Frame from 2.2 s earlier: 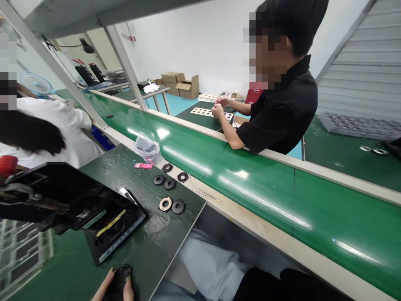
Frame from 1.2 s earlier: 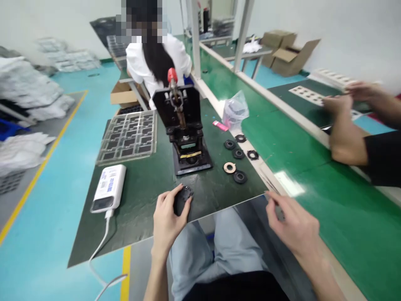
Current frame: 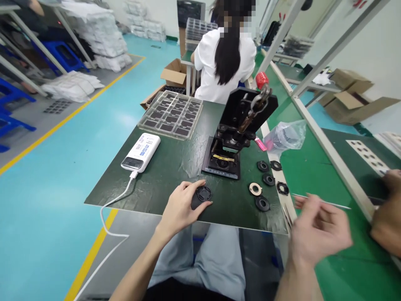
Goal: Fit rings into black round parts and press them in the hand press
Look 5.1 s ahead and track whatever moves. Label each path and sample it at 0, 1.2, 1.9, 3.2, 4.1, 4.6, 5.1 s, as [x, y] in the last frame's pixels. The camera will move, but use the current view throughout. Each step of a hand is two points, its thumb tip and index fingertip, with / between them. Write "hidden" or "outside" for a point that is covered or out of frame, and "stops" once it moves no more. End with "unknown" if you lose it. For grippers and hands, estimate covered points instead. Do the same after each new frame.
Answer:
black round part: [201, 196] [202, 198] [203, 198] [205, 201] [203, 202] [204, 196] [217, 194]
thin pick stick: [323, 202] [229, 158] [230, 159] [228, 188] [215, 193] [249, 176] [259, 195]
left hand: [209, 202]/[206, 183] [208, 204]/[205, 181] [212, 205]/[205, 182] [211, 209]/[207, 183] [209, 206]/[206, 183] [213, 200]/[205, 176] [221, 197]/[219, 173]
right hand: [310, 194]/[308, 199] [227, 157]/[227, 160] [228, 157]/[228, 163] [219, 192]/[219, 198] [214, 193]/[215, 203] [245, 183]/[255, 168] [258, 193]/[252, 191]

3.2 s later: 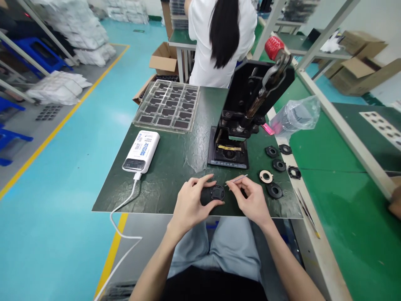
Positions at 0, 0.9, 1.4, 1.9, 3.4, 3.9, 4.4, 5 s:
black round part: [213, 195] [211, 196] [210, 189] [223, 185] [219, 193] [223, 192] [231, 187] [231, 190]
thin pick stick: [237, 180] [223, 185] [259, 164] [271, 184] [230, 183] [283, 180] [255, 180] [244, 180]
left hand: [220, 201]/[214, 176] [217, 199]/[213, 177] [221, 193]/[211, 169] [230, 189]/[225, 164] [222, 195]/[221, 174] [230, 198]/[221, 175] [236, 195]/[232, 168] [234, 195]/[230, 168]
right hand: [227, 184]/[228, 190] [222, 186]/[224, 196] [255, 172]/[264, 156] [270, 182]/[263, 180] [228, 182]/[228, 190] [274, 176]/[267, 179] [251, 180]/[245, 183] [239, 179]/[238, 186]

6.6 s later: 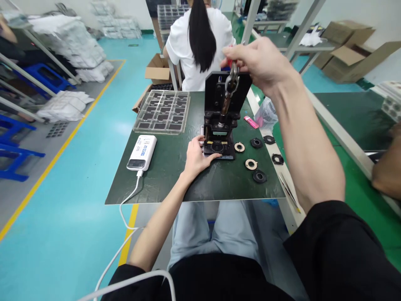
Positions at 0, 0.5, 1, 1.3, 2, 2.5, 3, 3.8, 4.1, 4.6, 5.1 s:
black round part: [217, 147] [217, 147] [217, 147] [215, 145] [295, 156] [360, 139] [349, 145] stops
black round part with beige ring: [251, 165] [251, 165] [251, 165] [251, 165] [251, 165] [253, 159] [246, 162] [214, 173] stops
thin pick stick: hidden hidden hidden hidden hidden hidden [315, 175] [223, 142] [221, 140] [219, 141] [218, 141]
red-handled press lever: [239, 57] [233, 114] [232, 58] stops
left hand: [218, 154]/[204, 138] [220, 155]/[201, 142] [217, 153]/[201, 142] [210, 157]/[204, 146] [237, 171]/[242, 170] [243, 166]/[258, 159] [242, 164]/[244, 162] [217, 177]/[215, 165] stops
right hand: [224, 49]/[230, 66] [221, 122]/[222, 113] [264, 81]/[250, 106] [207, 144]/[222, 146] [290, 159]/[301, 159] [352, 140]/[361, 144] [320, 168]/[305, 178] [218, 139]/[219, 145] [219, 139]/[218, 144] stops

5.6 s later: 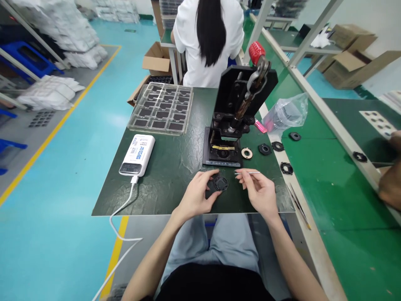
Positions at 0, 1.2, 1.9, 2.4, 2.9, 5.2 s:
black round part with beige ring: [217, 183] [212, 188] [217, 186] [216, 187] [215, 187] [224, 152]
thin pick stick: [249, 173] [221, 177] [228, 178] [221, 176] [221, 178] hidden
left hand: [218, 191]/[221, 173] [216, 189]/[212, 180] [222, 192]/[212, 178] [220, 191]/[213, 179] [219, 191]/[212, 180] [221, 161]/[204, 148]
right hand: [242, 173]/[236, 173] [216, 176]/[220, 185] [231, 175]/[226, 168] [222, 177]/[221, 176] [219, 175]/[222, 185] unknown

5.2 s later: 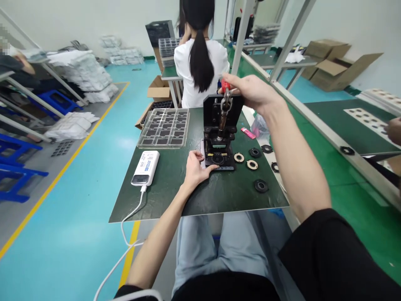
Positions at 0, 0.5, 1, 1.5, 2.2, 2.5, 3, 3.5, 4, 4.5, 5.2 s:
black round part with beige ring: [218, 158] [218, 158] [218, 158] [218, 158] [218, 158] [222, 154] [352, 169] [350, 159] [348, 150] stops
black round part: [261, 186] [261, 186] [261, 186] [261, 186] [261, 186] [261, 186] [262, 179] [238, 180] [226, 184] [223, 194] [218, 193]
thin pick stick: hidden [246, 133] [245, 62] hidden hidden hidden hidden hidden [332, 149] [224, 154] [221, 152]
red-handled press lever: hidden [225, 83] [231, 62] [228, 130] [226, 81] stops
left hand: [217, 165]/[201, 156] [218, 165]/[201, 156] [218, 166]/[201, 157] [218, 165]/[201, 157] [214, 164]/[203, 156] [213, 169]/[206, 166] [264, 186]/[271, 178] [235, 180]/[243, 175] [225, 183]/[228, 175] [219, 198]/[228, 187] [220, 199]/[222, 184]

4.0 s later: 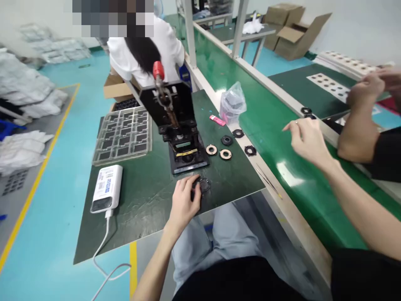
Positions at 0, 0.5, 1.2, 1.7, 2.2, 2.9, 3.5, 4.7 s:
black round part: [200, 185] [203, 194] [200, 195] [199, 195] [201, 194] stops
thin pick stick: [292, 125] [191, 155] [188, 152] [189, 152] [188, 153] [205, 175] [199, 184] [197, 184]
left hand: [198, 185]/[200, 176] [196, 202]/[201, 189] [198, 203]/[196, 187] [197, 201]/[193, 186] [206, 200]/[191, 185] [204, 198]/[193, 183] [203, 198]/[194, 184] [204, 198]/[193, 187]
right hand: [288, 120]/[282, 133] [190, 154]/[191, 158] [185, 153]/[187, 154] [184, 153]/[189, 156] [184, 153]/[191, 157] [200, 177]/[209, 182] [196, 185]/[204, 191] [195, 182]/[201, 185]

